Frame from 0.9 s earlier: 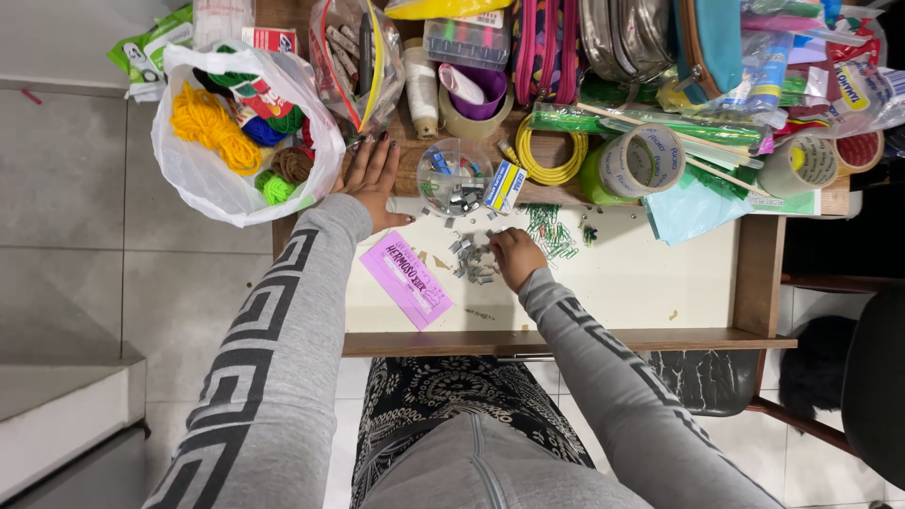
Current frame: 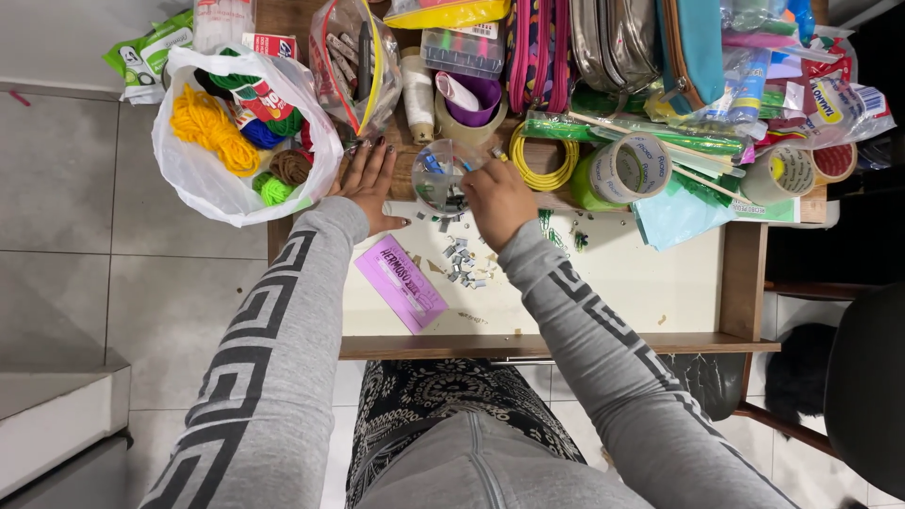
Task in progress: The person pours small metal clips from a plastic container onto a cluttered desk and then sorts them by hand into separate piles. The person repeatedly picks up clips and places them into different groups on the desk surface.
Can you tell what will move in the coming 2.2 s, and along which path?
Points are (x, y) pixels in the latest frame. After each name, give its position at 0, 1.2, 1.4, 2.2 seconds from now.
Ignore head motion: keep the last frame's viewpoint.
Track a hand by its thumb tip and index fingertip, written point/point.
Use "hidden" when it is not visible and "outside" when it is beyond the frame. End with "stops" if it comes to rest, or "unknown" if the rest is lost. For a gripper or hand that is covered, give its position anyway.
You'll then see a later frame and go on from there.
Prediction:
small gray staple strips: hidden (472, 263) (473, 263) (491, 267)
right hand: (463, 183)/(467, 181) (473, 264)/(476, 264) (476, 266)/(479, 266) (490, 269)/(491, 262)

